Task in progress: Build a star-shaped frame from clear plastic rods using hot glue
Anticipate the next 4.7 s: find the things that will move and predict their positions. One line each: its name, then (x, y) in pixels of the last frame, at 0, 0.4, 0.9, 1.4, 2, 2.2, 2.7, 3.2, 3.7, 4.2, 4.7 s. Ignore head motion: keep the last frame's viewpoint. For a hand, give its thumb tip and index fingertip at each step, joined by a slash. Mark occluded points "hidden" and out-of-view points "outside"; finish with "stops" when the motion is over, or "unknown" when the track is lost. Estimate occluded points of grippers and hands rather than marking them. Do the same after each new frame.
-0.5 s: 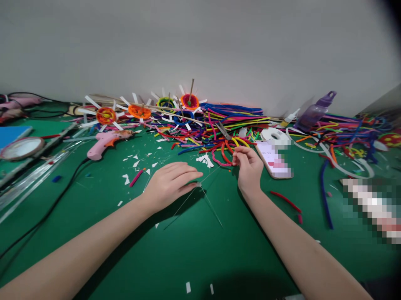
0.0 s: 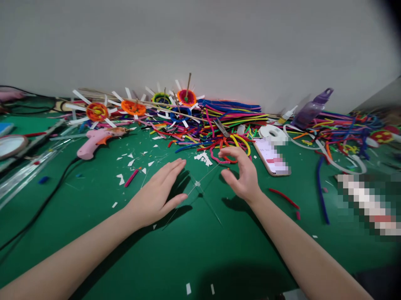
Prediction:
left hand: (185, 195)/(187, 164) (189, 207)/(190, 169) (190, 208)/(194, 172) (190, 207)/(194, 171) (188, 207)/(192, 170) (183, 197)/(189, 170) (178, 186)/(185, 180) (192, 184)/(198, 180) (193, 187)/(198, 183) (191, 191)/(197, 191) (193, 186)/(192, 191)
right hand: (221, 171)/(221, 153) (210, 220)/(204, 162) (210, 219)/(203, 166) (210, 217)/(202, 166) (208, 213)/(204, 159) (210, 190)/(207, 158) (225, 166)/(223, 161) (227, 165)/(227, 165) (229, 164)/(227, 160) (213, 181)/(207, 175) (212, 180)/(206, 176)

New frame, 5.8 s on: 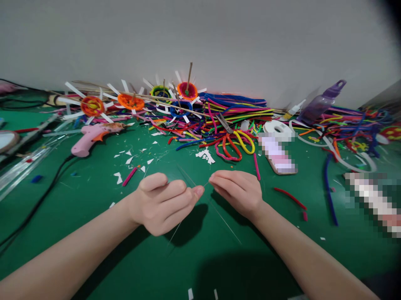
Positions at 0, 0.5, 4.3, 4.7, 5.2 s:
clear plastic rod: hidden hidden (71, 33) (197, 112) (212, 148)
left hand: (193, 191)/(187, 200) (193, 186)/(195, 190) (145, 107)/(140, 96) (194, 139)/(194, 136) (186, 150)/(185, 154)
right hand: (216, 186)/(210, 181) (224, 169)/(219, 168) (232, 165)/(228, 164) (233, 164)/(228, 164) (245, 153)/(243, 152)

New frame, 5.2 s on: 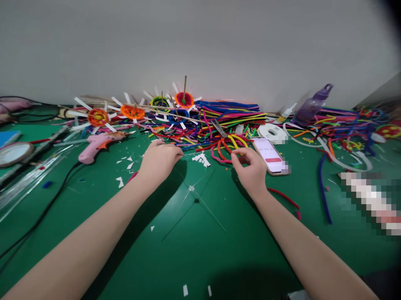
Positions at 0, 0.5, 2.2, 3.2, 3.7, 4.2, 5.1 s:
clear plastic rod: (206, 152) (205, 151) (181, 132) (181, 136) (184, 140) (186, 142) (176, 147)
red and yellow scissors: (226, 137) (226, 137) (211, 149) (222, 154) stops
left hand: (181, 154)/(181, 158) (175, 153)/(175, 159) (171, 137)/(172, 122) (162, 131)/(162, 127) (168, 133)/(168, 131) (172, 135)/(173, 134) (145, 132)/(162, 135)
right hand: (235, 155)/(234, 154) (241, 152)/(239, 151) (202, 157)/(212, 167) (211, 160)/(214, 163) (213, 158)/(211, 157) unknown

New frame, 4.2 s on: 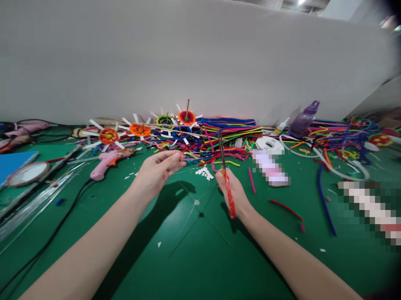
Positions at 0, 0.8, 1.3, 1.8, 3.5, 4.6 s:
clear plastic rod: (191, 159) (182, 164) (189, 160) (190, 161) (179, 163) (183, 164)
left hand: (179, 154)/(179, 152) (155, 151)/(169, 153) (183, 156)/(182, 157) (184, 159)/(183, 159) (145, 144)/(165, 143) (184, 159)/(181, 160)

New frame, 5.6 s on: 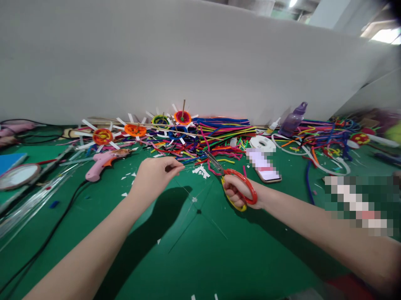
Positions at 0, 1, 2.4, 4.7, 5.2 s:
clear plastic rod: (183, 167) (153, 181) (148, 152) (184, 156) (173, 161)
red and yellow scissors: (224, 173) (241, 164) (234, 171) hidden (222, 171)
left hand: (182, 168)/(182, 171) (162, 172)/(160, 174) (146, 157)/(146, 159) (178, 152)/(178, 154) (145, 142)/(159, 145)
right hand: (223, 185)/(231, 187) (231, 165)/(235, 173) (221, 174)/(227, 171) unknown

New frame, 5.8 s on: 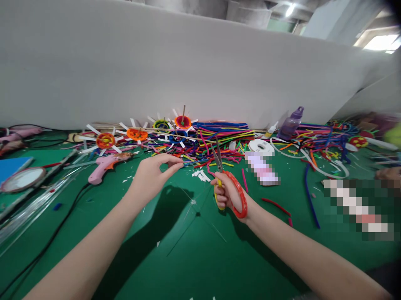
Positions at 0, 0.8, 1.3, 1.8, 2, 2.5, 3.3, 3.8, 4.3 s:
clear plastic rod: (183, 166) (176, 166) (171, 162) (170, 159) (169, 158) (170, 158) (191, 174) (193, 168) (188, 165)
red and yellow scissors: (222, 172) (218, 178) (226, 164) (226, 168) (225, 166) (230, 166) (227, 169) stops
left hand: (184, 165)/(184, 165) (176, 167)/(176, 167) (170, 162)/(170, 162) (169, 160)/(170, 160) (169, 160)/(169, 159) (169, 159)/(169, 159) (190, 174)/(190, 177) (135, 163)/(133, 160) (105, 169)/(94, 175)
right hand: (216, 170)/(213, 183) (213, 186)/(223, 191) (225, 174)/(232, 173) (227, 174)/(232, 172) (226, 173)/(232, 170) (232, 174)/(238, 169) (191, 182)/(190, 177) (200, 171)/(198, 171) (196, 163)/(194, 160)

